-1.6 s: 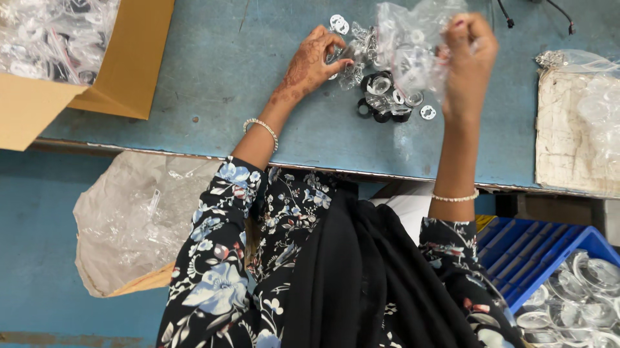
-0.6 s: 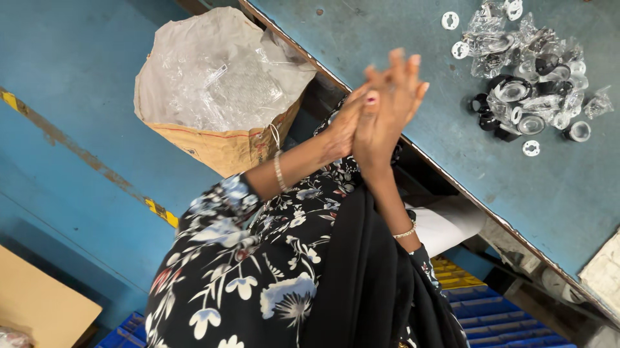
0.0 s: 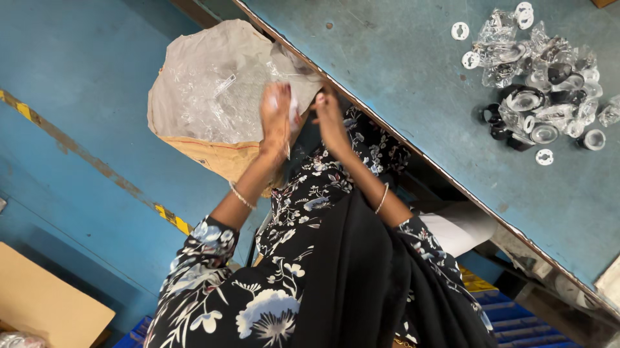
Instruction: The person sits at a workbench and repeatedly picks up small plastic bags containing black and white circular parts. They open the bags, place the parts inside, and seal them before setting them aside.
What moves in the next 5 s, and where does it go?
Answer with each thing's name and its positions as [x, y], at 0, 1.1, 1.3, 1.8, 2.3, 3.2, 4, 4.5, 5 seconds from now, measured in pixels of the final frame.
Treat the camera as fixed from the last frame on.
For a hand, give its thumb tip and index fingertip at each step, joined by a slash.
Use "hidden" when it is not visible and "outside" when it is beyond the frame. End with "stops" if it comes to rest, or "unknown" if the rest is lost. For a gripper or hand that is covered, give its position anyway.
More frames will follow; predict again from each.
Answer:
heap of black, white and clear round parts: [539, 85] [539, 85] [539, 85] [539, 85] [539, 85] [539, 85] [539, 85] [539, 85] [560, 80]
left hand: [292, 88]/[293, 92] [331, 57]/[330, 49] [330, 56]/[329, 48] [316, 71]/[315, 62] [338, 38]/[335, 30] [346, 34]/[345, 27] [252, 49]/[219, 10] [326, 91]/[339, 70] [485, 115]/[541, 21]
right hand: [318, 97]/[315, 92] [308, 95]/[315, 94] [304, 99]/[312, 102] [308, 96]/[312, 83] [313, 94]/[316, 82] [309, 97]/[313, 106] [338, 134]/[331, 132] [452, 140]/[476, 129] [494, 122]/[576, 111]

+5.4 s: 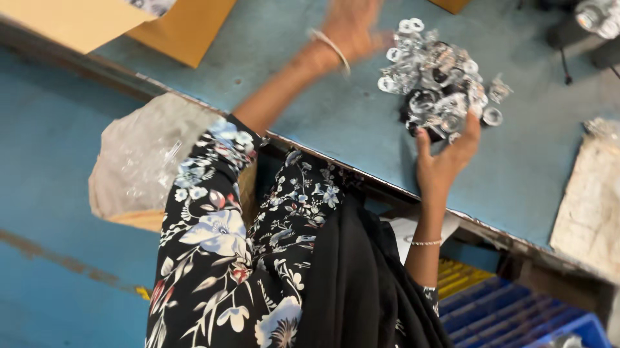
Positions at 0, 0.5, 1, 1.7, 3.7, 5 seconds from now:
left hand: [393, 83]/[404, 4] [352, 53]/outside [359, 45]/outside [330, 38]/[319, 7] unknown
right hand: [419, 130]/[472, 112] [443, 142]/[472, 131] [436, 132]/[464, 119] [448, 140]/[468, 129] [462, 153]/[464, 145] [393, 169]/[396, 158]

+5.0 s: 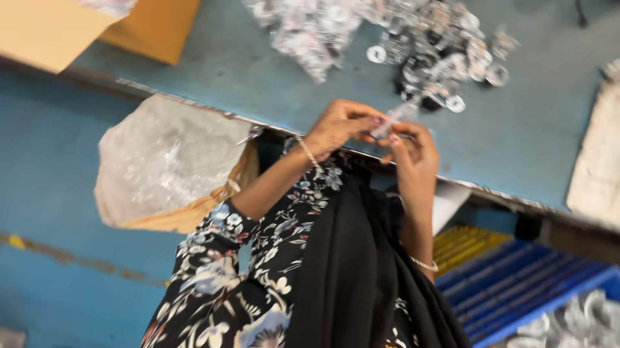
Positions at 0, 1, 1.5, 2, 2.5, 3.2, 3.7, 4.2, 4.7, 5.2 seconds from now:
heap of black, white and clear round parts: [438, 48] [438, 48] [438, 48] [438, 48] [438, 48] [438, 48] [464, 53] [509, 54] [561, 57] [561, 57]
small clear zip bag with red strip: [393, 118] [384, 120] [496, 82] [519, 37] [511, 15] [523, 28] [526, 47] [548, 57] [586, 51] [565, 53]
left hand: [377, 119]/[384, 119] [381, 111]/[369, 106] [481, 71]/[471, 63] [468, 57]/[475, 47] [496, 52]/[495, 8] [384, 42]/[380, 9] [438, 103]/[445, 18] [480, 102]/[503, 37] [538, 53]/[547, 43] [543, 59]/[545, 52]
right hand: [393, 137]/[395, 126] [395, 138]/[397, 152] [490, 115]/[463, 98] [563, 35]/[550, 36] outside [536, 35]/[555, 15] [554, 53]/[549, 36] [548, 64]/[553, 48] [608, 54]/[603, 53] [587, 57]/[582, 58]

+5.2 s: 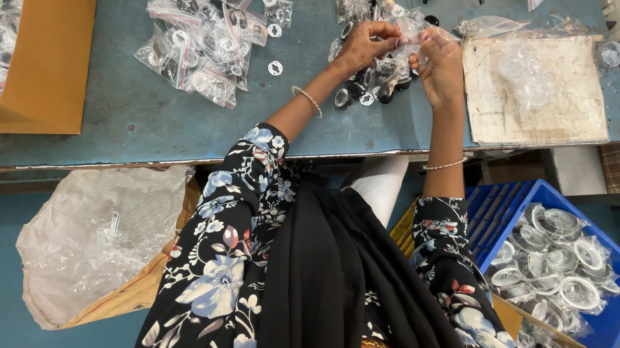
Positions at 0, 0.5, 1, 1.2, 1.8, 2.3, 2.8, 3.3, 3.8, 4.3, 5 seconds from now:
small clear zip bag with red strip: [412, 34] [407, 48] [438, 44] [444, 83] [440, 130] [376, 144] [341, 156] [326, 156] [319, 154] [321, 159] [332, 163]
small clear zip bag with red strip: hidden hidden hidden hidden hidden [279, 52] [323, 104] [301, 123] [289, 127] [291, 128] [307, 159]
left hand: [399, 42]/[399, 35] [393, 49]/[396, 44] [371, 33]/[361, 24] [344, 48]/[332, 16] [196, 52]/[187, 40] [256, 44]/[246, 50] [304, 125]/[295, 105] [283, 138]/[286, 137] [294, 143]/[295, 135] [299, 146]/[300, 144] [304, 157]/[301, 167]
right hand: [426, 34]/[424, 35] [422, 47]/[418, 48] [461, 45]/[457, 45] [464, 71]/[462, 66] [448, 113]/[453, 118] [369, 125]/[368, 111] [339, 120]/[330, 113] [308, 144]/[312, 133] [298, 152]/[304, 137] [301, 155]/[304, 147] [316, 156]/[311, 165]

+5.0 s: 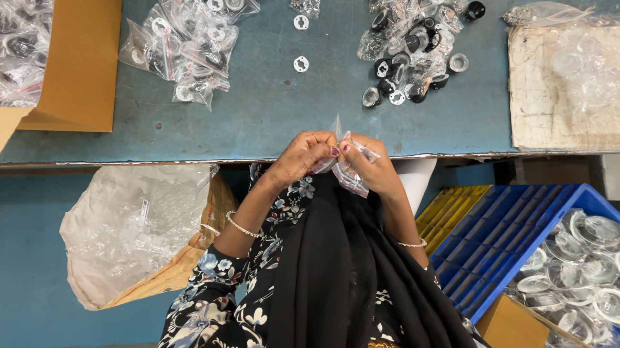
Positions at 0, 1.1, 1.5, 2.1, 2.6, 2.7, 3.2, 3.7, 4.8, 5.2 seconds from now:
small clear zip bag with red strip: [337, 150] [341, 140] [366, 104] [394, 50] [402, 33] [404, 32] [406, 34] [402, 38] [411, 21] [422, 14]
left hand: [334, 148]/[331, 158] [329, 134]/[319, 130] [351, 102]/[355, 98] [372, 60]/[376, 49] [382, 36]/[380, 37] [383, 37]/[381, 39] [385, 47]/[388, 43] [384, 40]/[388, 38] [382, 38]/[390, 24] [384, 41]/[388, 27]
right hand: [346, 147]/[340, 155] [355, 147]/[360, 153] [378, 123]/[358, 123] [415, 32]/[410, 30] [432, 10]/[434, 6] [435, 8]/[436, 4] [429, 8]/[425, 14] [428, 14]/[425, 19] outside outside

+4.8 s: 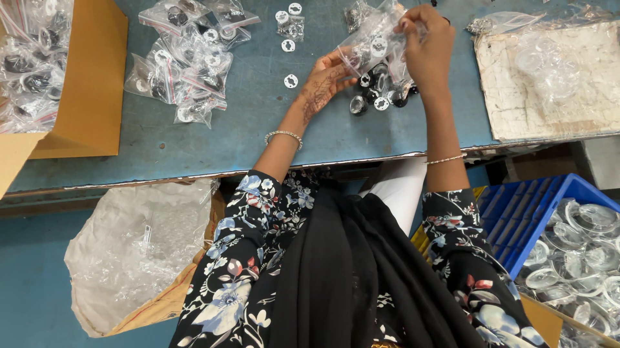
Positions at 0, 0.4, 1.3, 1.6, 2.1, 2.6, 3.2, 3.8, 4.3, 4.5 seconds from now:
small clear zip bag with red strip: [372, 44] [380, 38] [378, 44] [376, 50] [377, 59] [392, 58] [462, 107] [436, 130] [449, 144] [457, 137]
small clear zip bag with red strip: hidden hidden hidden hidden hidden hidden hidden hidden [176, 78] [239, 93]
left hand: [349, 61]/[355, 49] [352, 64]/[354, 52] [357, 54]/[360, 41] [362, 62]/[368, 55] [373, 60]/[375, 57] [375, 59]/[369, 58] [269, 58]/[248, 33] [194, 96]/[160, 86] [165, 72]/[146, 52] [217, 92]/[199, 59]
right hand: [406, 20]/[405, 22] [417, 10]/[414, 10] [394, 25]/[396, 40] [386, 34]/[391, 43] [392, 43]/[394, 47] [419, 49]/[412, 50] [482, 99]/[477, 99] [414, 127]/[449, 120] [438, 142]/[443, 132] [439, 134]/[446, 123]

